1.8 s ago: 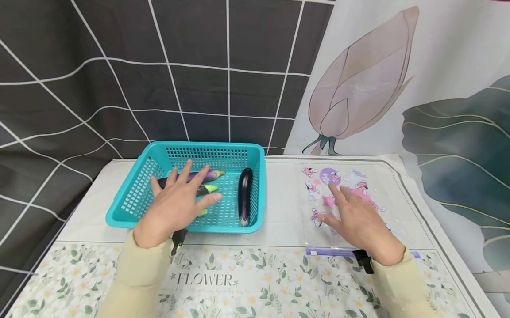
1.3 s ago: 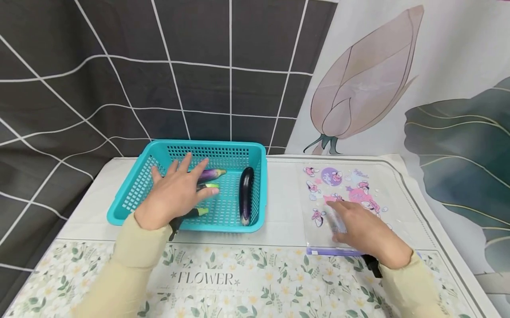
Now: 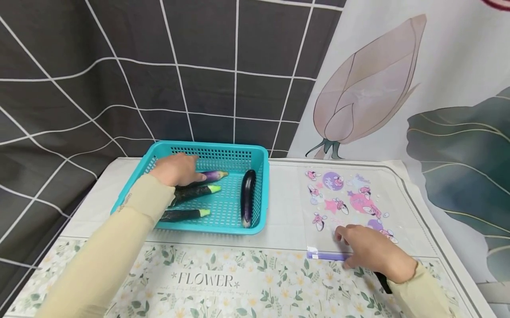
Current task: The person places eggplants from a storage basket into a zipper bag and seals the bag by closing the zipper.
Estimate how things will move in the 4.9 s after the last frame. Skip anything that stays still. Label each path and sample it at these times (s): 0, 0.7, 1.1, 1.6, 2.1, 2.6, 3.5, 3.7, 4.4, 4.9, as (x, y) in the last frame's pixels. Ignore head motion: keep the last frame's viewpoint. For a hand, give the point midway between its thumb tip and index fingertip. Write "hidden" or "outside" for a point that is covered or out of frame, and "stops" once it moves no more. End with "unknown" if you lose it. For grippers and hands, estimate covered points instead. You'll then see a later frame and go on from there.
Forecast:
long purple eggplant: (196, 178) (196, 178) (196, 178) (195, 178) (195, 178) (194, 180) (192, 179) (192, 178) (190, 173) (191, 168)
left hand: (203, 168) (199, 176) (195, 177) (193, 179) (191, 179) (188, 184) (189, 182) (188, 181) (186, 177) (188, 171)
right hand: (345, 257) (343, 259) (344, 260) (343, 260) (342, 258) (340, 253) (340, 249) (339, 246) (335, 239) (332, 233)

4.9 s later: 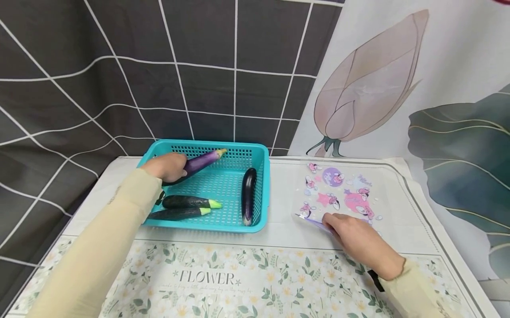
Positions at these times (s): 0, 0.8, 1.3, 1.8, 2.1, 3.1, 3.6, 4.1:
long purple eggplant: (190, 167) (195, 166) (201, 165) (210, 167) (218, 170) (237, 182) (250, 192) (260, 204)
clear printed zipper bag: (348, 205) (346, 206) (342, 206) (339, 206) stops
left hand: (188, 170) (191, 168) (198, 166) (206, 171) (211, 175) (233, 188) (247, 199) (258, 210)
right hand: (332, 232) (327, 230) (324, 228) (319, 226) stops

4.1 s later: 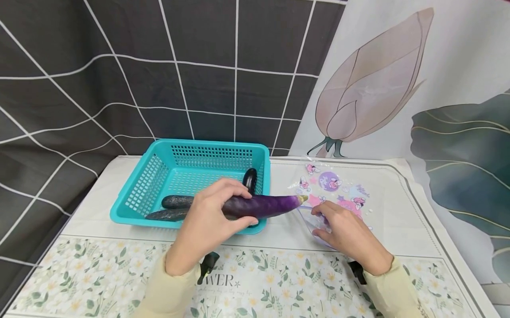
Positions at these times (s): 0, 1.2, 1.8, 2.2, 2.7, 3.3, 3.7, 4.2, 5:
long purple eggplant: (260, 206) (270, 218) (269, 217) (271, 218) (277, 218) (281, 219) (284, 218) (287, 218) (293, 218)
left hand: (258, 211) (274, 222) (274, 216) (272, 217) (276, 223) (283, 223) (288, 219) (291, 220) (297, 222)
right hand: (317, 225) (315, 225) (320, 216) (322, 215) stops

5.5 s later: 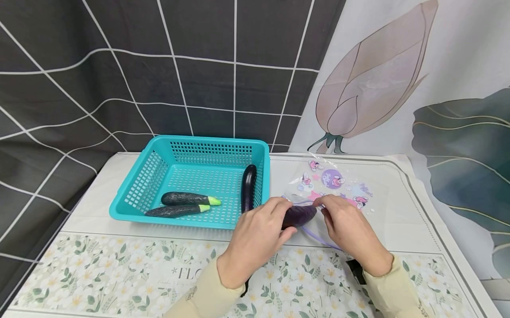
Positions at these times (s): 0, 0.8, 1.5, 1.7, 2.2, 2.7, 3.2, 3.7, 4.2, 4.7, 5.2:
long purple eggplant: (297, 216) (304, 215) (308, 216) (310, 216) (311, 214) (313, 213) (315, 212) (317, 212) (318, 212) stops
left hand: (298, 218) (301, 212) (304, 213) (302, 213) (305, 212) (308, 215) (307, 215) (308, 216) stops

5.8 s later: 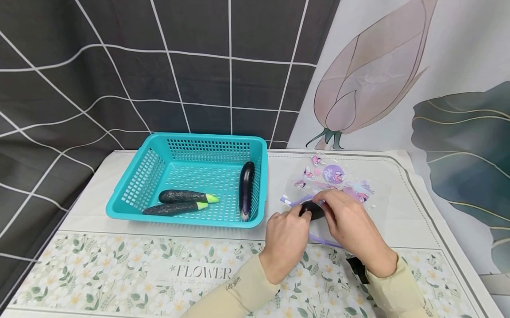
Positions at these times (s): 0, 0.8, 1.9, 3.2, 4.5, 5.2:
long purple eggplant: (325, 205) (330, 214) stops
left hand: (311, 217) (309, 223) (289, 216) (238, 194) (201, 183) (193, 182)

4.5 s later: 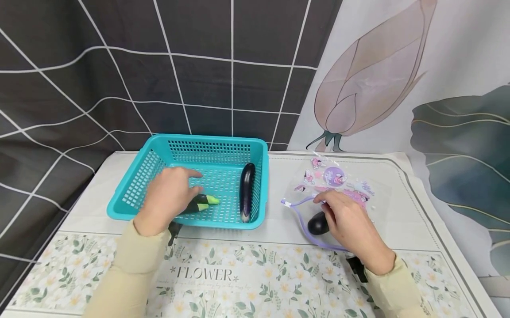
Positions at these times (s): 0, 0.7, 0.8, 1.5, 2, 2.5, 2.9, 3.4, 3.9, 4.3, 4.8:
left hand: (202, 184) (194, 183) (192, 183) (190, 183) (185, 186) (176, 192) (173, 195) stops

